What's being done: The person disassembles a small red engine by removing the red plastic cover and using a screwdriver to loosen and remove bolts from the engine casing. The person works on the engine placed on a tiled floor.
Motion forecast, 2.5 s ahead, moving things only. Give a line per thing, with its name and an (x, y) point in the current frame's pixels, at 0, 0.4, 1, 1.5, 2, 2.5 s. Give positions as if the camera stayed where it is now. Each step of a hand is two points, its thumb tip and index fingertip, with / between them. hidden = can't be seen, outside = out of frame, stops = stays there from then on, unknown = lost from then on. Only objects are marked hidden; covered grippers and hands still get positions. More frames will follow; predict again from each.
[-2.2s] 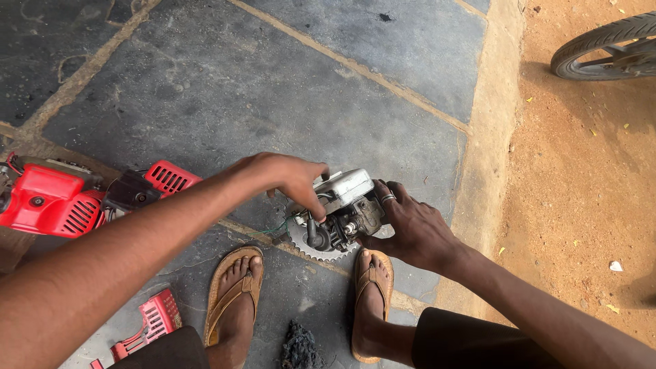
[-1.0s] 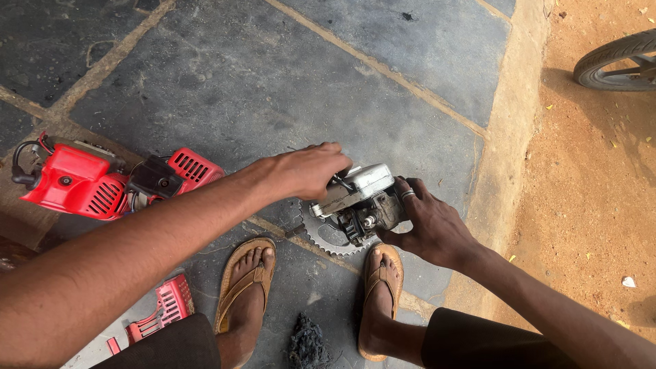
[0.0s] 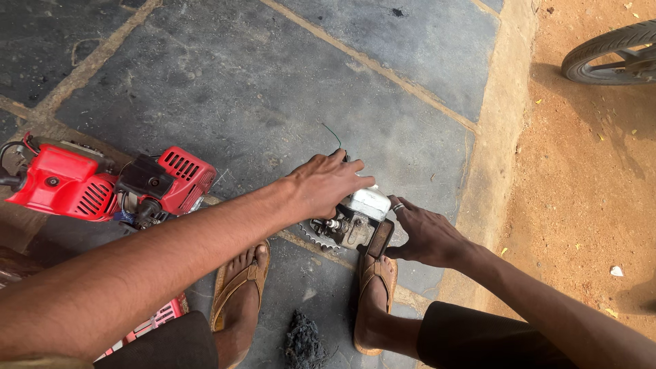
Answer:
small metal engine block with rusty muffler: (358, 218) (360, 220) (364, 179) (368, 213) (362, 212) (346, 214)
left hand: (325, 201)/(367, 182) (332, 204)/(354, 186) (346, 145)/(367, 140) (350, 145)/(369, 147) (339, 174)/(359, 166) (317, 223)/(347, 159)
right hand: (383, 260)/(390, 193) (371, 266)/(386, 213) (385, 227)/(399, 192) (373, 210)/(394, 211) (347, 198)/(387, 209) (336, 195)/(367, 198)

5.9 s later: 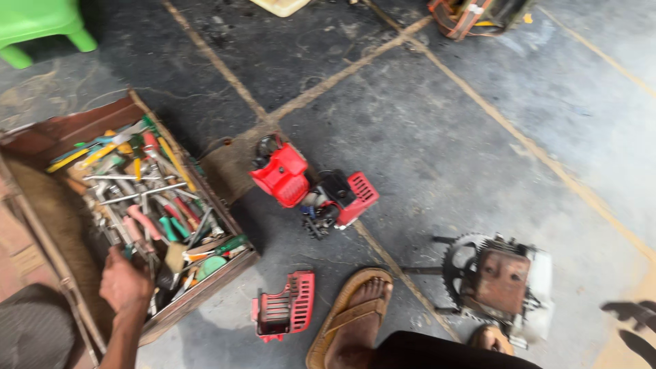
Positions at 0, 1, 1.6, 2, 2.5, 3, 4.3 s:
small metal engine block with rusty muffler: (505, 289) (505, 289) (504, 275) (507, 279) (504, 278) (507, 277) (501, 248)
teal T-handle screwdriver: (127, 253) (603, 267) (553, 236) (542, 237) (537, 238) (535, 240) (508, 269)
left hand: (149, 267)/(126, 256) (571, 273)/(574, 262) (536, 262)/(529, 255) (525, 259)/(523, 260) (523, 259)/(515, 258) (528, 262)/(524, 258) (497, 288)/(506, 233)
right hand: (612, 314)/(604, 290) (593, 272)/(614, 243) (570, 251)/(566, 224) (555, 255)/(552, 226) (552, 253)/(548, 224) (551, 256)/(545, 228) (514, 287)/(492, 261)

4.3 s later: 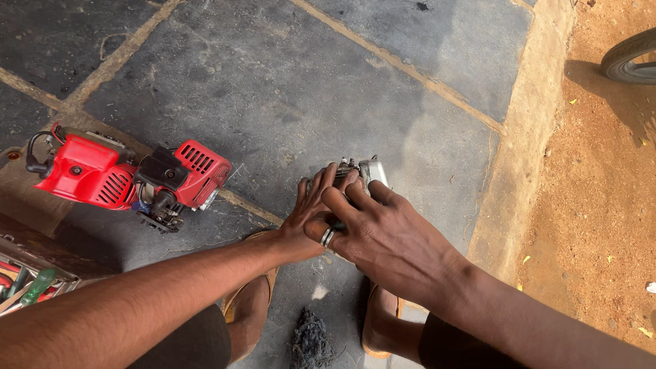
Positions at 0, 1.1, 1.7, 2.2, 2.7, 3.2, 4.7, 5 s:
small metal engine block with rusty muffler: (359, 184) (359, 173) (368, 176) (373, 171) (394, 207) (380, 221) (363, 257) (366, 251)
teal T-handle screwdriver: (337, 223) hidden hidden hidden hidden (364, 232) hidden hidden
left hand: (357, 231)/(351, 172) (355, 210)/(359, 176) (355, 205)/(363, 174) (351, 215)/(365, 175) (375, 217)/(394, 199) (356, 257)/(393, 205) (341, 255)/(359, 205) (339, 249)/(366, 205)
right hand: (347, 241)/(319, 220) (323, 229)/(316, 220) (324, 235)/(337, 228) (329, 242)/(354, 228) (337, 263)/(346, 240) (341, 242)/(373, 196) (413, 241)/(364, 207) (425, 249)/(363, 205)

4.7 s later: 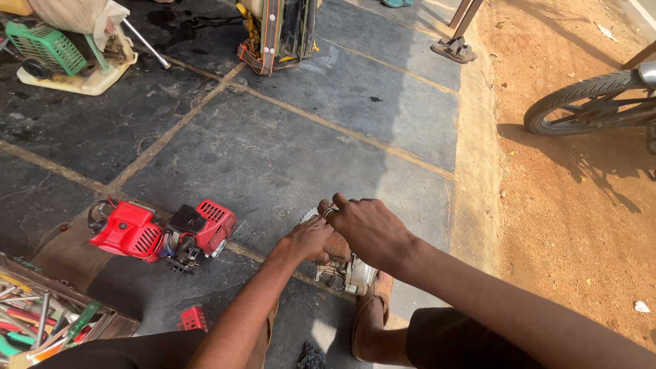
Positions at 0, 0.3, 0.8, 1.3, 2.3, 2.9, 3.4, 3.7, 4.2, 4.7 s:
small metal engine block with rusty muffler: (345, 262) (345, 253) (344, 258) (346, 257) (352, 239) (362, 247) (367, 250) (359, 229) (356, 220) (354, 225)
teal T-handle screwdriver: hidden hidden (318, 210) (332, 206) (339, 209) (347, 211) (340, 205) (318, 188) (325, 198) (323, 203)
left hand: (327, 263)/(337, 220) (322, 253)/(341, 216) (340, 230)/(338, 222) (335, 221)/(341, 217) (339, 220)/(346, 210) (355, 216)/(347, 205) (352, 213)/(343, 221) (337, 192)/(326, 197) (339, 192)/(325, 194) (341, 205)/(328, 199)
right hand: (365, 218)/(328, 199) (368, 216)/(324, 191) (348, 208)/(329, 205) (333, 219)/(335, 189) (365, 192)/(369, 165) (381, 232)/(395, 224) (383, 218)/(393, 230) (381, 198)/(383, 211) (365, 190)/(375, 192) (361, 199)/(371, 191)

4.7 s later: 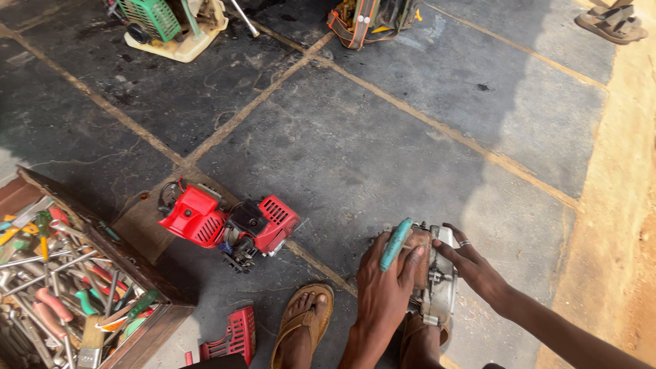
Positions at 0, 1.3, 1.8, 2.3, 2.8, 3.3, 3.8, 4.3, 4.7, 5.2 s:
small metal engine block with rusty muffler: (427, 272) hidden (417, 296) (409, 304) (412, 298) (409, 302) (410, 298) (399, 303) (409, 295) (410, 292)
teal T-handle screwdriver: (396, 244) (403, 243) (402, 240) (402, 243) (401, 247) (406, 225) (396, 223) (393, 230) (391, 236) (388, 244)
left hand: (417, 252)/(401, 239) (415, 264)/(411, 247) (419, 268)/(409, 237) (417, 264)/(408, 235) (417, 268)/(411, 243) (413, 264)/(404, 242) (415, 269)/(402, 236) (411, 266)/(399, 238) (415, 270)/(401, 240) (418, 271)/(406, 244)
right hand: (440, 243)/(450, 230) (420, 271)/(415, 239) (410, 271)/(409, 266) (419, 266)/(409, 251) (391, 266)/(411, 234) (411, 264)/(415, 258) (403, 261)/(416, 236) (380, 265)/(397, 240) (406, 257)/(413, 254) (377, 255)/(426, 238)

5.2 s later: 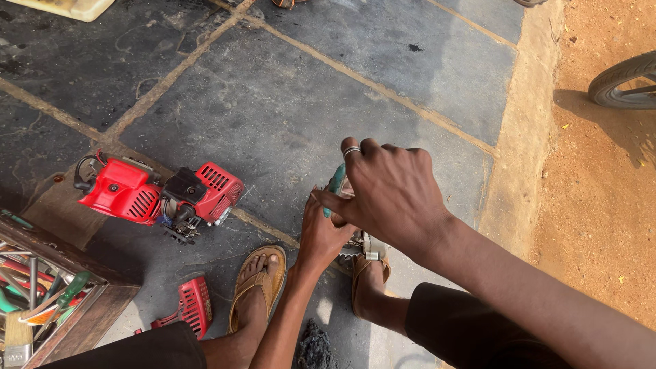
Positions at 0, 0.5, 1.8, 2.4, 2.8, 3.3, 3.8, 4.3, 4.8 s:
small metal engine block with rusty muffler: (359, 240) (351, 248) (350, 247) (360, 240) (352, 248) (357, 238) (361, 238) (351, 253) (357, 247)
teal T-handle screwdriver: (334, 189) (331, 189) hidden (349, 181) (330, 168) (325, 189) (348, 177) (346, 170) (344, 163)
right hand: (324, 201)/(369, 180) (321, 209)/(359, 184) (350, 203)/(346, 189) (356, 202)/(353, 169) (333, 215)/(326, 202) (354, 201)/(340, 182) (341, 209)/(366, 167) (333, 218)/(331, 192) (344, 213)/(345, 206)

